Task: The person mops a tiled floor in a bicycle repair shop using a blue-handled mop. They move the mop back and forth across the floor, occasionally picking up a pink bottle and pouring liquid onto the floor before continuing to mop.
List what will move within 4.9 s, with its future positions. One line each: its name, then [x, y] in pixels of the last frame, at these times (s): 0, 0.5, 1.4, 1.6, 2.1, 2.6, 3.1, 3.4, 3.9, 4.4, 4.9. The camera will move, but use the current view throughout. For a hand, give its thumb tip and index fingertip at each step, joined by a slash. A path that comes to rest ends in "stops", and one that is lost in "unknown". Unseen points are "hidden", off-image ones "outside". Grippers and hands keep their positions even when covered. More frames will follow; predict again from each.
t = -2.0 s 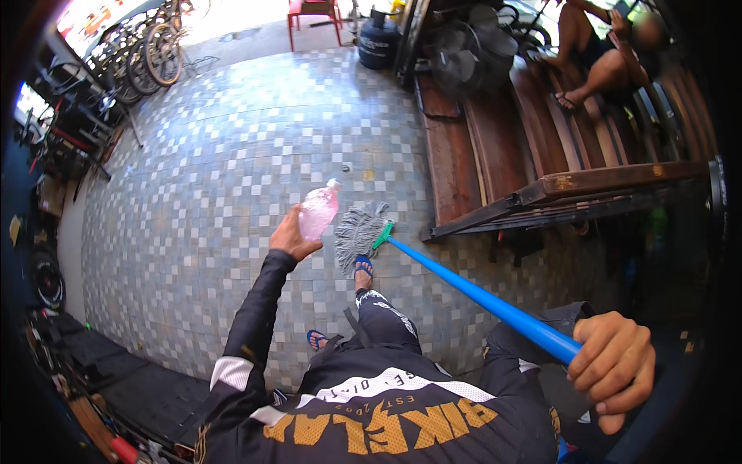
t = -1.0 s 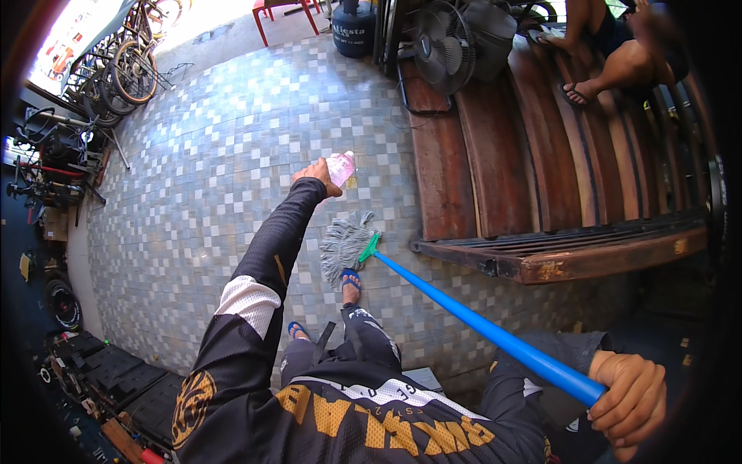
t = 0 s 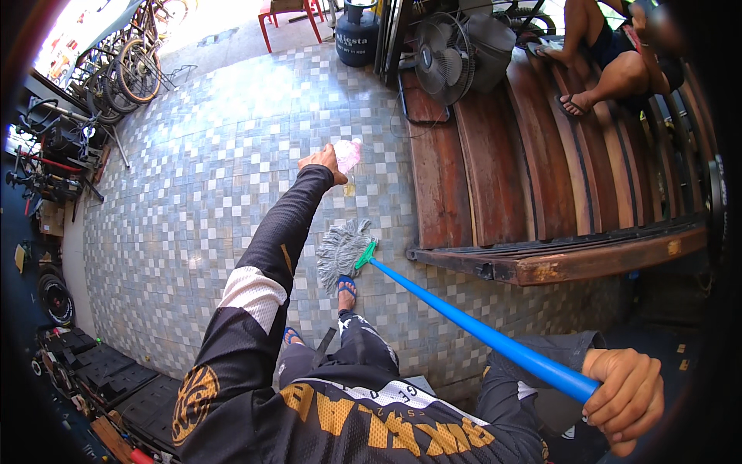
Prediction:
blue-handled string mop: [452, 313] [365, 371] [263, 426] [260, 451] outside outside [444, 348] [412, 275] [385, 290] [377, 346] [377, 287]
clear plastic bottle of pink liquid: [345, 157] [282, 217] outside outside outside hidden hidden hidden hidden hidden hidden
left hand: [341, 181]/[326, 154] [298, 243]/[264, 219] outside outside outside [410, 364]/[396, 333] [432, 320]/[426, 316] [404, 265]/[401, 259] [388, 277]/[383, 270] [386, 343]/[381, 338] [380, 286]/[375, 279]
right hand: [615, 456]/[614, 435] outside [118, 392]/[140, 394] [153, 453]/[183, 453] outside outside outside [497, 451]/[488, 436] outside/[452, 461] outside outside

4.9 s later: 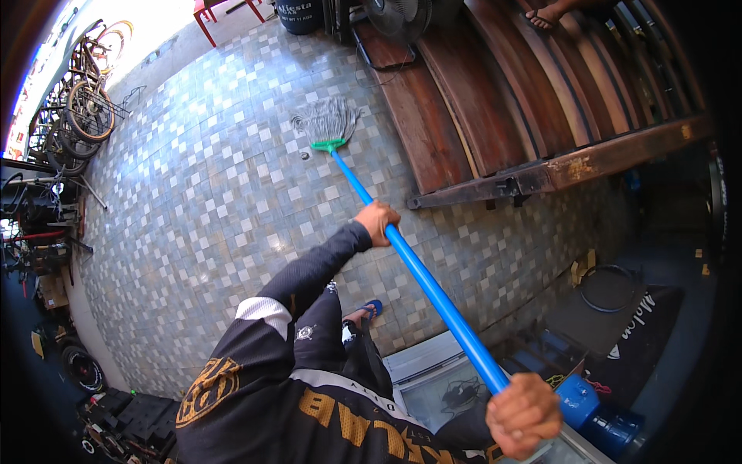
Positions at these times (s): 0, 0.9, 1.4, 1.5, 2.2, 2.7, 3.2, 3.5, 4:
blue-handled string mop: [394, 235] [394, 271] [380, 277] [392, 286] [389, 277] [393, 275] [399, 286] [383, 247] [411, 308]
left hand: [393, 239]/[386, 233] [386, 248]/[378, 247] [371, 255]/[363, 250] [375, 262]/[368, 257] [381, 253]/[371, 250] [381, 254]/[372, 250] [389, 265]/[380, 262] [380, 231]/[371, 226] [407, 288]/[398, 283]
right hand: [518, 446]/[510, 439] outside outside outside outside outside outside [460, 439]/[461, 438] outside

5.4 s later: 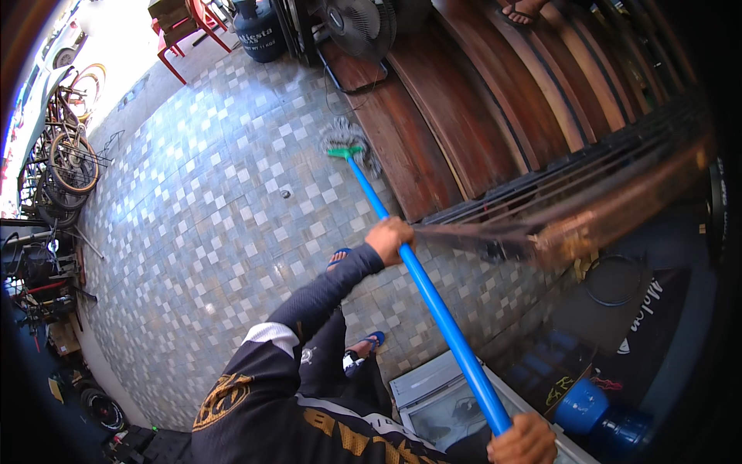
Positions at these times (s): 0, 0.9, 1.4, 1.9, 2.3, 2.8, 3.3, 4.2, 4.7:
blue-handled string mop: [410, 261] [450, 343] [425, 304] [292, 126] [358, 230] [420, 366] [252, 248] [416, 336] [300, 326]
left hand: [410, 250]/[405, 244] [460, 352]/[458, 344] [427, 294]/[424, 288] [313, 153]/[314, 135] [397, 257]/[389, 246] [465, 356]/[451, 358] [291, 237]/[284, 241] [465, 304]/[454, 310] [353, 319]/[347, 316]
right hand: outside outside outside [318, 196]/[325, 198] [433, 366]/[443, 363] outside/[542, 455] [333, 321]/[340, 317] [573, 365]/[561, 372] [412, 342]/[390, 322]

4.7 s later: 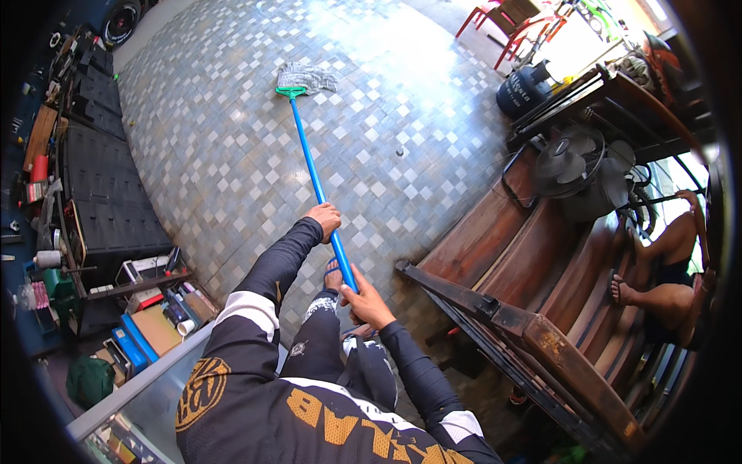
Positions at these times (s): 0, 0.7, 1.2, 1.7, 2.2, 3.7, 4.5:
blue-handled string mop: [317, 183] [342, 271] [265, 189] [379, 308] [256, 224] [368, 328] [377, 365]
left hand: [327, 237]/[330, 231] [389, 328]/[385, 322] [302, 230]/[303, 225] [466, 381]/[461, 371] [304, 264]/[302, 259] [405, 370]/[407, 362] [429, 404]/[427, 395]
right hand: [344, 294]/[353, 267] [419, 388]/[416, 361] [324, 274]/[323, 250] [503, 428]/[497, 407] [328, 309]/[324, 284] [457, 442]/[457, 421] [473, 441]/[469, 424]

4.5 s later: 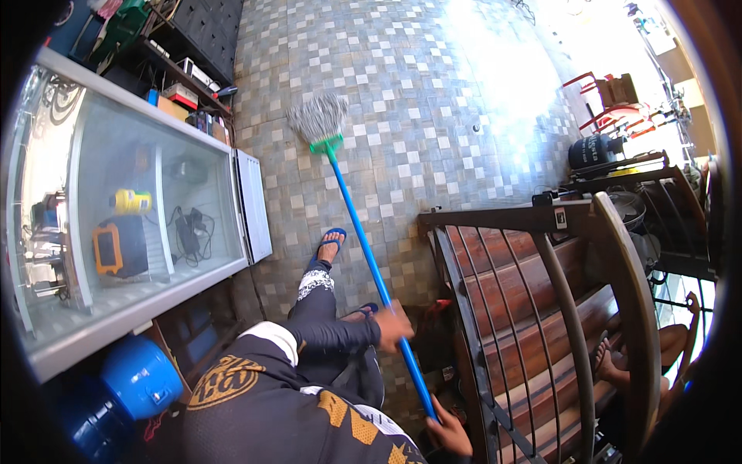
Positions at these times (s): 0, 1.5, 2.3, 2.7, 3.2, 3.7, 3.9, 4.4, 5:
blue-handled string mop: [371, 262] [378, 312] [317, 225] [411, 335] [364, 321] [398, 386] [420, 424] [408, 385] [410, 418]
left hand: [392, 347]/[396, 335] [429, 399]/[430, 393] [355, 289]/[356, 284] [462, 401]/[466, 391] [376, 332]/[377, 325] [396, 393]/[400, 387] [424, 444]/[428, 439] [402, 399]/[406, 395] [402, 425]/[409, 422]
right hand: [426, 414]/[429, 391] outside/[486, 453] [396, 376]/[402, 346] outside/[513, 459] [437, 447]/[441, 423] outside outside outside outside

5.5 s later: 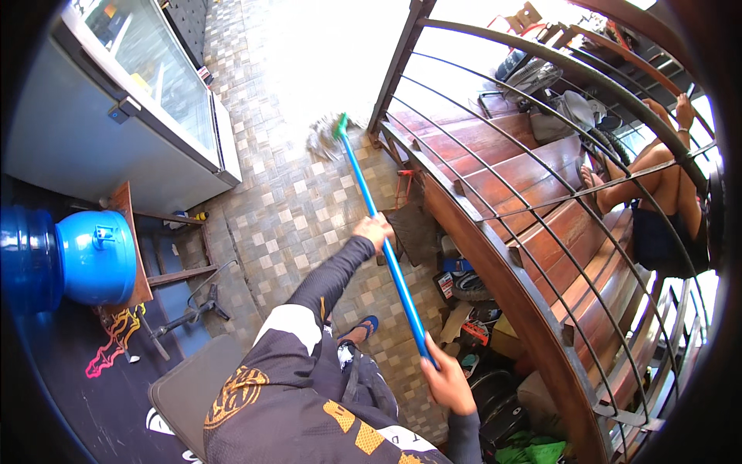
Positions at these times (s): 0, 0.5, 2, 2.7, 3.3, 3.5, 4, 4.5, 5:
blue-handled string mop: [380, 232] [334, 218] [406, 368] [319, 349] [353, 395] [328, 380] [417, 427] [373, 363] [401, 409]
left hand: [378, 250]/[385, 237] [346, 262]/[354, 255] [440, 402]/[440, 396] [335, 366]/[335, 362] [391, 422]/[392, 419] [345, 390]/[346, 385] [446, 461]/[448, 458] [371, 375]/[373, 373] [410, 442]/[410, 439]
right hand: [425, 364]/[426, 339] [384, 329]/[382, 309] [521, 453]/[517, 438] [415, 436]/[410, 421] outside [428, 454]/[423, 441] outside [410, 458]/[410, 445] outside

